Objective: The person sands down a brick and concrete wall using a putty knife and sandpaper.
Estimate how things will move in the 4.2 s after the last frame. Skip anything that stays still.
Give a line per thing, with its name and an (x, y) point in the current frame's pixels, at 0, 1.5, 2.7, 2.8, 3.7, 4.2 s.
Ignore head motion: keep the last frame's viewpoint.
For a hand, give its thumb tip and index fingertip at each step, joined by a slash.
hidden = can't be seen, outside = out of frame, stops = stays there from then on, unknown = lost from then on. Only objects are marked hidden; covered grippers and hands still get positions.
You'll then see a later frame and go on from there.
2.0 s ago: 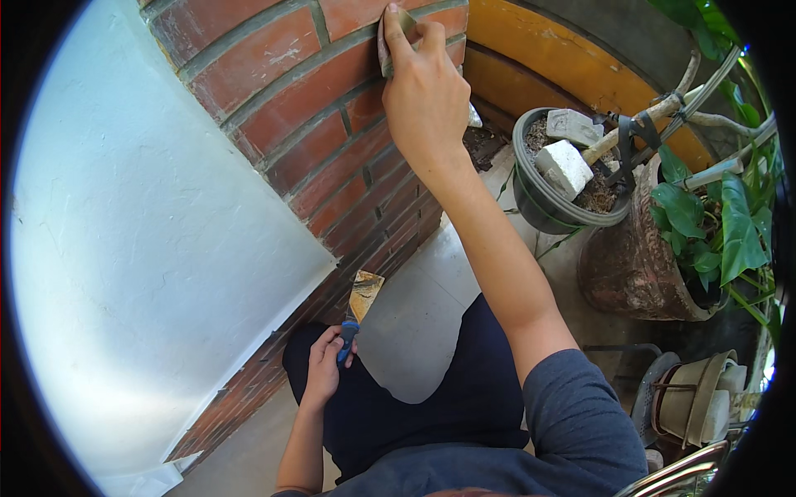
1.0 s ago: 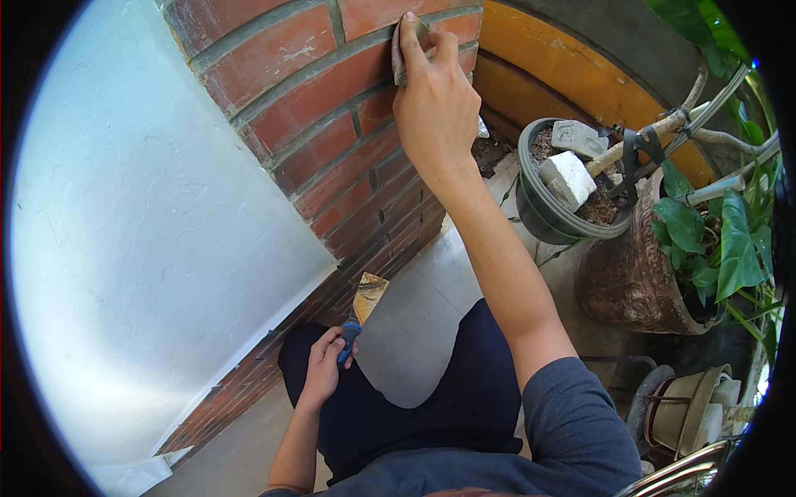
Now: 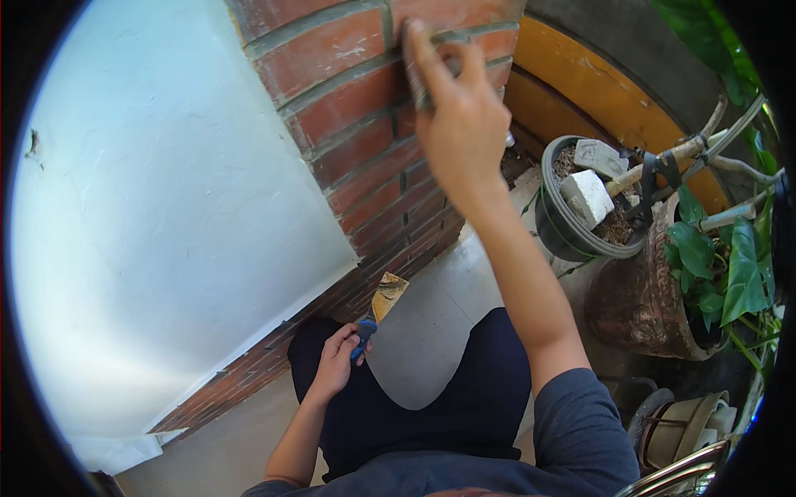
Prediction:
blue-handled putty knife: (374, 316) (404, 252) (438, 331) (449, 333) stops
piece of sandpaper: (425, 75) (472, 255) (514, 282) (515, 284) (475, 214) (493, 164)
left hand: (356, 336)/(370, 332) (387, 279)/(411, 274) (435, 340)/(428, 331) (443, 341)/(434, 334) (371, 288)/(374, 283) (363, 282)/(368, 280)
right hand: (432, 80)/(414, 29) (475, 245)/(468, 225) (532, 267)/(522, 256) (532, 262)/(519, 257) (480, 190)/(475, 181) (486, 175)/(488, 156)

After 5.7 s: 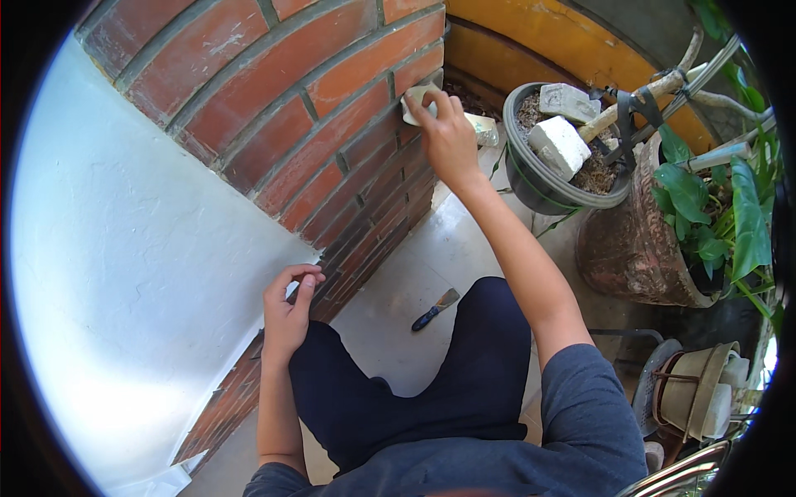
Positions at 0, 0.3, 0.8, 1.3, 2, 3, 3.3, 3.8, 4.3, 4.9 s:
piece of sandpaper: (427, 107) (430, 103) (436, 96) (431, 101) (433, 98) (438, 97) (439, 99) (436, 90) (429, 102) (445, 96)
left hand: (310, 275)/(316, 271) (332, 286)/(337, 282) (341, 306)/(346, 304) (290, 257)/(296, 257) (321, 294)/(316, 282) (328, 300)/(323, 285) (334, 303)/(328, 284) (330, 296)/(327, 275) (325, 302)/(324, 281) (328, 302)/(325, 282)

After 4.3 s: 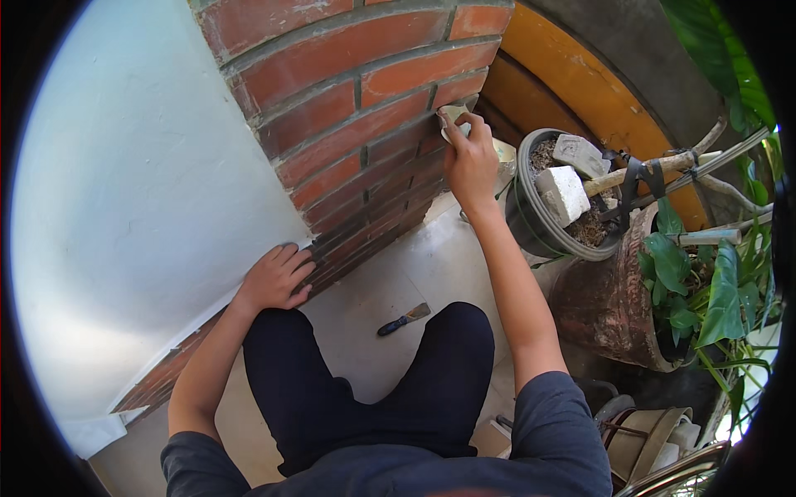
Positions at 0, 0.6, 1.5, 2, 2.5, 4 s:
piece of sandpaper: (458, 123) (474, 121) (464, 71) (470, 69) stops
right hand: (453, 142)/(441, 114) (466, 138)/(463, 111) (461, 88)/(466, 50) (468, 89)/(453, 50) (466, 88)/(457, 53) (466, 85)/(460, 51)

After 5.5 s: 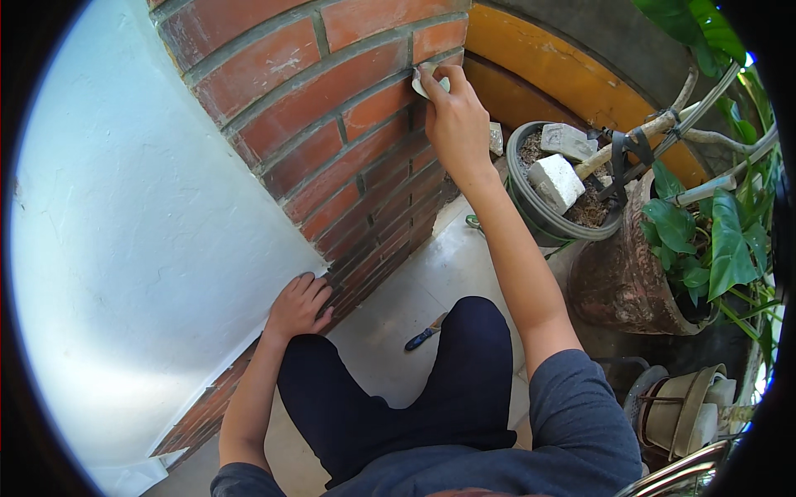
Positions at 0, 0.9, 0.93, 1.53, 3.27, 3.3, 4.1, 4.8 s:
piece of sandpaper: (432, 83) (412, 66) (412, 67) (376, 90) (343, 116) (343, 113) (459, 161) (462, 180)
right hand: (435, 99)/(423, 73) (419, 84)/(410, 53) (416, 85)/(408, 54) (374, 109)/(369, 69) (344, 143)/(334, 97) (344, 140)/(334, 94) (448, 173)/(453, 157) (466, 176)/(465, 179)

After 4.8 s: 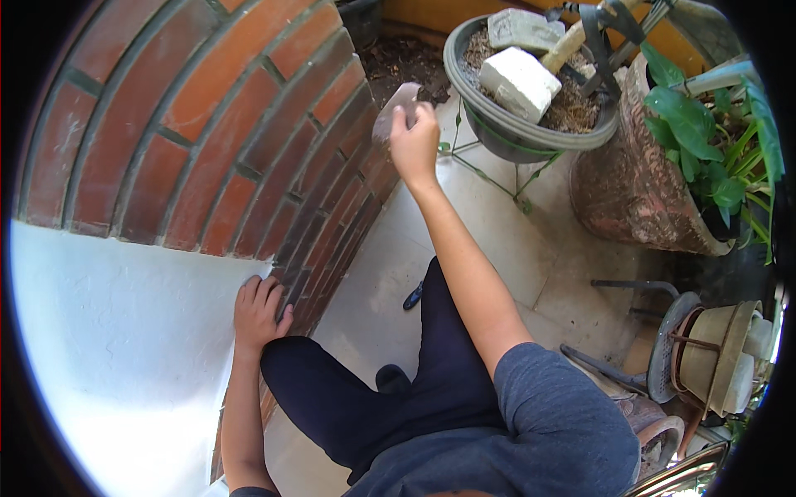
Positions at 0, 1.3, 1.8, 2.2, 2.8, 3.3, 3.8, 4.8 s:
piece of sandpaper: (397, 112) (337, 212) (342, 205) (338, 208) (340, 223) (347, 200) (305, 198) (293, 203)
right hand: (400, 106)/(402, 109) (330, 228)/(334, 200) (333, 225)/(335, 201) (331, 225)/(332, 204) (334, 236)/(336, 212) (337, 220)/(337, 199) (298, 217)/(273, 186) (290, 227)/(260, 205)

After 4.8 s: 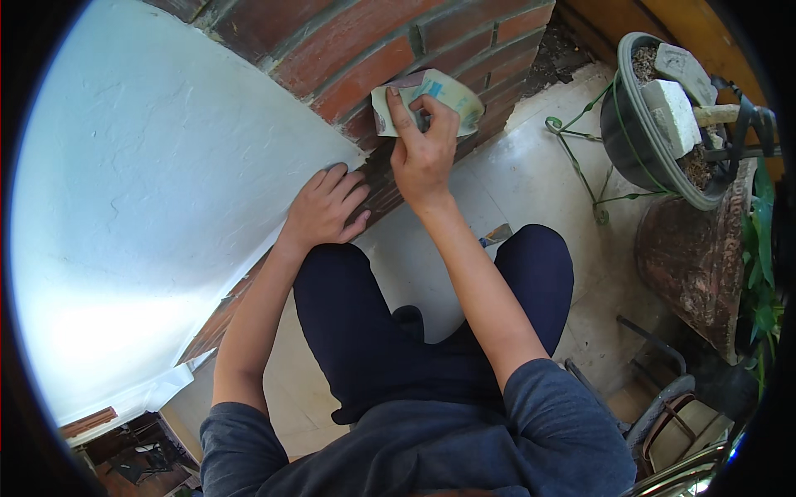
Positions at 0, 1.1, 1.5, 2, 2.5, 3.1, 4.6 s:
piece of sandpaper: (427, 103) (427, 120) (405, 43) (401, 78) (419, 55) (432, 65) hidden
left hand: (363, 212)/(363, 188) (363, 212)/(362, 186) (370, 210)/(366, 187) (372, 210)/(371, 185) (377, 206)/(374, 181) (387, 202)/(386, 176) (380, 202)/(374, 184)
right hand: (406, 127)/(391, 87) (400, 141)/(395, 98) (384, 82)/(340, 34) (379, 111)/(345, 67) (399, 84)/(366, 36) (420, 86)/(391, 37) unknown

